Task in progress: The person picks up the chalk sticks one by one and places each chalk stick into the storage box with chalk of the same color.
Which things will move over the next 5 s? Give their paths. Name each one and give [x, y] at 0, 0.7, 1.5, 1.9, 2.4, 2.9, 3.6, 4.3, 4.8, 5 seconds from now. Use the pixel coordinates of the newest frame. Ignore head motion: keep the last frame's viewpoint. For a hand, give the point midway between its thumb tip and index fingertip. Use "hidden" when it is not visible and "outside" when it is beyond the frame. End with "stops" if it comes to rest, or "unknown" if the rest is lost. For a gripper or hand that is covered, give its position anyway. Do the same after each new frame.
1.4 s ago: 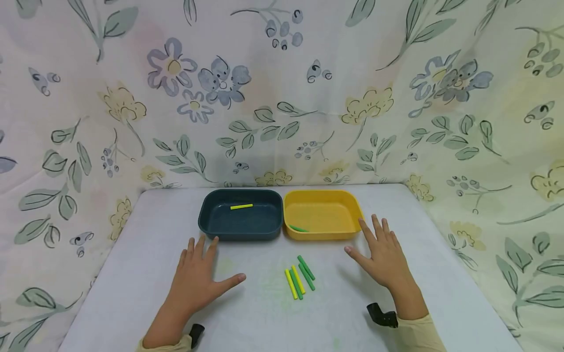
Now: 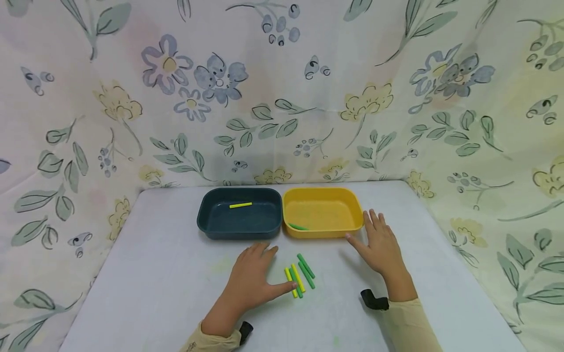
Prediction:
green chalk stick: [306, 266] [306, 266] [306, 266] [306, 266] [308, 267] [308, 266] [310, 253] [306, 237] [307, 227] [307, 224]
left hand: [286, 267] [308, 269] [310, 270] [311, 270] [308, 271] [308, 269] [310, 256] [306, 239] [306, 227] [305, 224]

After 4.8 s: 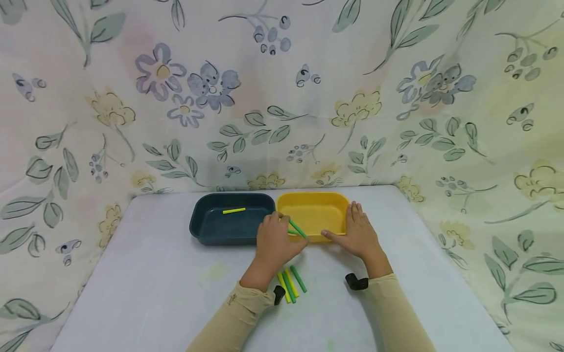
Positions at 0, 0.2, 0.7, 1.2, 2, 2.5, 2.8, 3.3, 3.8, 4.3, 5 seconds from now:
green chalk stick: [298, 229] [297, 226] [295, 215] stops
green chalk stick: [299, 279] [299, 279] [299, 279] [299, 279] [299, 279] [299, 279] [299, 279] [299, 277] [302, 276] [303, 264] [294, 233]
left hand: [299, 231] [297, 228] [296, 225] [296, 231] [305, 264] [301, 274] [301, 281] [299, 284] [303, 281] [305, 266] [294, 236]

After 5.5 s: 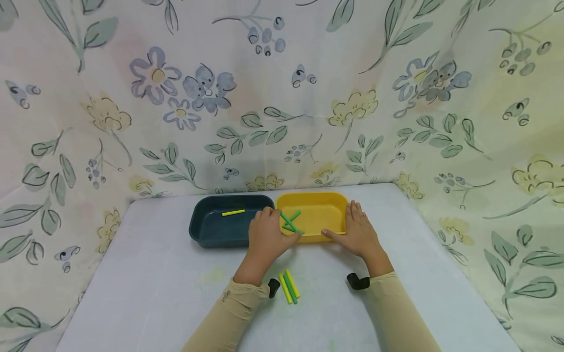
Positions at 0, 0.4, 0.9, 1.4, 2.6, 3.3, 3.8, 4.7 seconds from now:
left hand: [291, 225] [293, 223] [295, 219] [290, 227] [288, 258] [285, 269] [285, 276] [287, 282]

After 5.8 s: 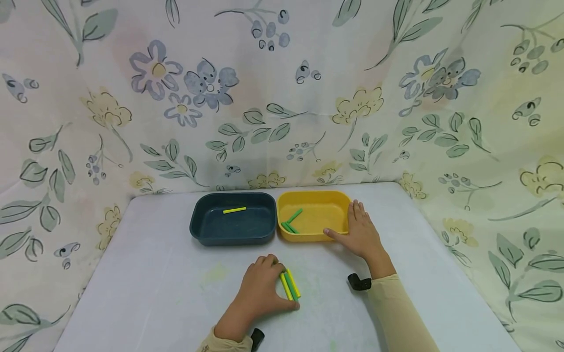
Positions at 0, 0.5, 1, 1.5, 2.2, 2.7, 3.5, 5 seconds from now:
green chalk stick: [291, 286] [290, 286] [290, 286] [290, 284] [292, 278] [291, 276] [292, 276] [294, 267]
left hand: [292, 290] [292, 290] [292, 289] [291, 287] [292, 281] [292, 280] [292, 280] [294, 270]

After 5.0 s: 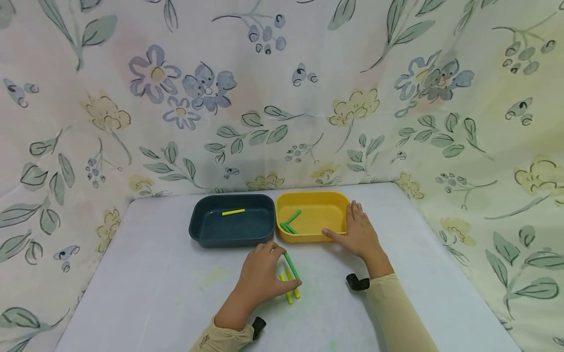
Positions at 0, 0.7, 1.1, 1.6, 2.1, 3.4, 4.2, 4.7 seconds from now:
green chalk stick: [293, 267] [292, 262] [292, 262] [293, 258] [293, 256] [292, 250] [292, 245] [292, 240]
left hand: [292, 270] [293, 266] [294, 265] [294, 261] [294, 260] [293, 253] [294, 249] [293, 246]

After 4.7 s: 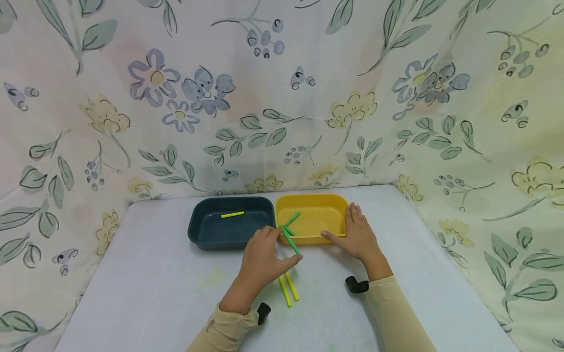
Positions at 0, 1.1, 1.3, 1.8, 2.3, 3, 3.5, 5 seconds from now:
green chalk stick: [291, 242] [291, 236] [292, 234] [290, 233] [290, 232] [291, 228] stops
left hand: [292, 248] [292, 238] [292, 237] [291, 236] [291, 235] [292, 230] [293, 227] [284, 231]

